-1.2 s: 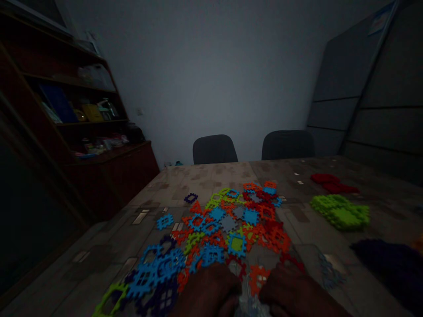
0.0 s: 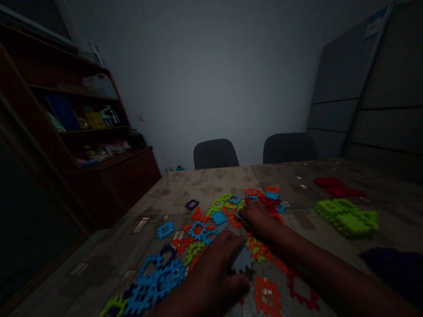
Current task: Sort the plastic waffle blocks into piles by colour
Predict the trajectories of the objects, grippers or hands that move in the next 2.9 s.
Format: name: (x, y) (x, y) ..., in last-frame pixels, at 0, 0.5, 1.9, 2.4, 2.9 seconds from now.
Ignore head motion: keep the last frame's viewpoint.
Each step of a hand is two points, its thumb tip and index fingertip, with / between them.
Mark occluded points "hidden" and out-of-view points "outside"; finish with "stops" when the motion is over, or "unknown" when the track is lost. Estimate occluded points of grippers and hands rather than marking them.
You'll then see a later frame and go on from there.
grey square waffle block: (239, 215) (292, 257) hidden hidden hidden
left hand: (238, 279)/(247, 243) outside unknown
right hand: (238, 223)/(240, 219) (287, 239)/(275, 239) (253, 211)/(254, 205) (253, 209)/(255, 205) (269, 209)/(264, 206)

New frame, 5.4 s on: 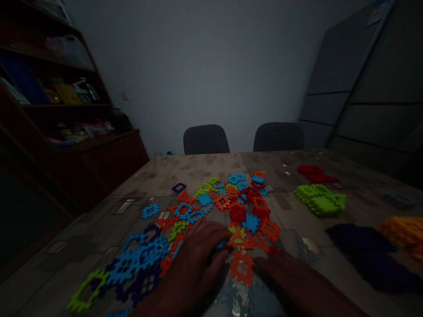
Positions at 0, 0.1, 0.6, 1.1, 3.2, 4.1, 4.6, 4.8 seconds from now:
grey triangular waffle block: (305, 252) (305, 252) (305, 252) (305, 252) (256, 290) hidden hidden hidden
left hand: (224, 251)/(234, 240) (220, 255)/(231, 246) (221, 278)/(231, 272) outside/(235, 285) unknown
right hand: (267, 299)/(247, 267) (263, 297)/(241, 271) (274, 295)/(245, 269) (269, 303)/(241, 271) (262, 285)/(246, 268) outside/(246, 275) outside/(243, 274) outside/(244, 272)

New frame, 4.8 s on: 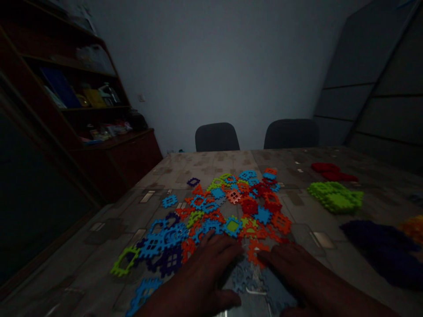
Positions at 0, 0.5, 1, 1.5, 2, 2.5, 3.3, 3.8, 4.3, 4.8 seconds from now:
left hand: (235, 311)/(245, 255) (214, 285)/(214, 278) (210, 275)/(215, 275) (210, 269)/(214, 269) (223, 281)/(226, 277) (234, 286)/(233, 273) (237, 290)/(239, 273) unknown
right hand: (289, 309)/(257, 257) (264, 291)/(251, 282) (249, 284)/(245, 281) (287, 295)/(265, 271) (289, 295)/(272, 279) (286, 284)/(271, 275) (284, 280)/(268, 271) (284, 279)/(271, 274) (253, 280)/(263, 290) (242, 284)/(241, 276)

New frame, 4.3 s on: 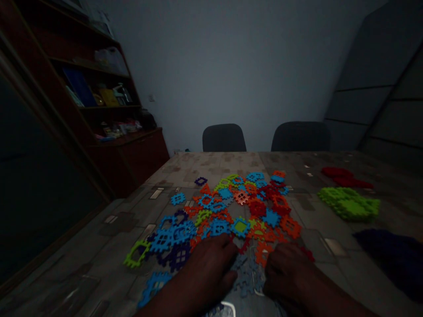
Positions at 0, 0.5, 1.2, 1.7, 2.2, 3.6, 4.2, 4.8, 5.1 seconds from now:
left hand: (229, 276)/(235, 264) (219, 257)/(233, 246) (220, 254)/(228, 252) (223, 266)/(229, 253) (222, 263)/(225, 253) (238, 264)/(249, 269) (257, 316)/(260, 269) (233, 253)/(236, 250) (207, 227)/(212, 235)
right hand: (261, 282)/(271, 293) (249, 285)/(248, 277) (241, 270)/(248, 272) (255, 258)/(264, 265) (267, 254)/(267, 262) (297, 238)/(296, 246) (296, 248)/(290, 252) (306, 287)/(284, 257) (306, 280)/(285, 253)

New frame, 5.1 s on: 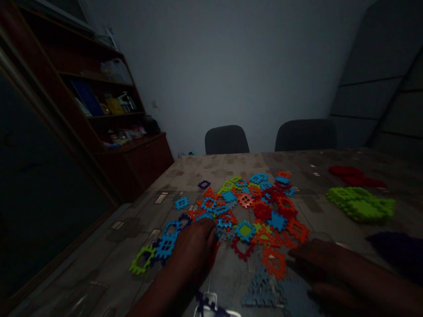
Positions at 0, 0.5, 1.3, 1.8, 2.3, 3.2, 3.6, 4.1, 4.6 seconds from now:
grey triangular waffle block: (224, 233) (225, 236) (225, 235) (258, 277) (260, 286) hidden hidden hidden hidden
left hand: (211, 232)/(216, 240) (221, 246)/(222, 238) (220, 245)/(224, 246) (252, 286)/(253, 279) (259, 314)/(255, 268) (238, 278)/(245, 274) (241, 279)/(247, 275) (234, 260)/(239, 258) outside/(257, 289)

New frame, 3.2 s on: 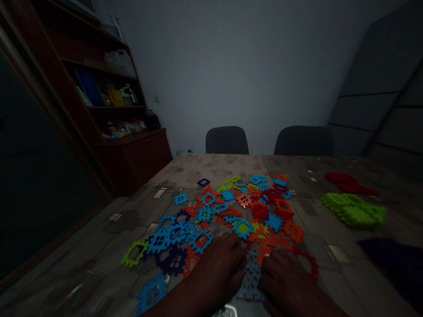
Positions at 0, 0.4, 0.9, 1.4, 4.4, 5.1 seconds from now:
left hand: (234, 273)/(241, 270) (237, 275)/(243, 271) (231, 256)/(236, 254) (252, 313)/(251, 285) (239, 212)/(233, 201) (274, 282)/(281, 261)
right hand: (261, 298)/(264, 291) (266, 294)/(265, 290) (267, 290)/(265, 293) (288, 254)/(283, 260) (317, 277)/(304, 233) (310, 295)/(291, 245)

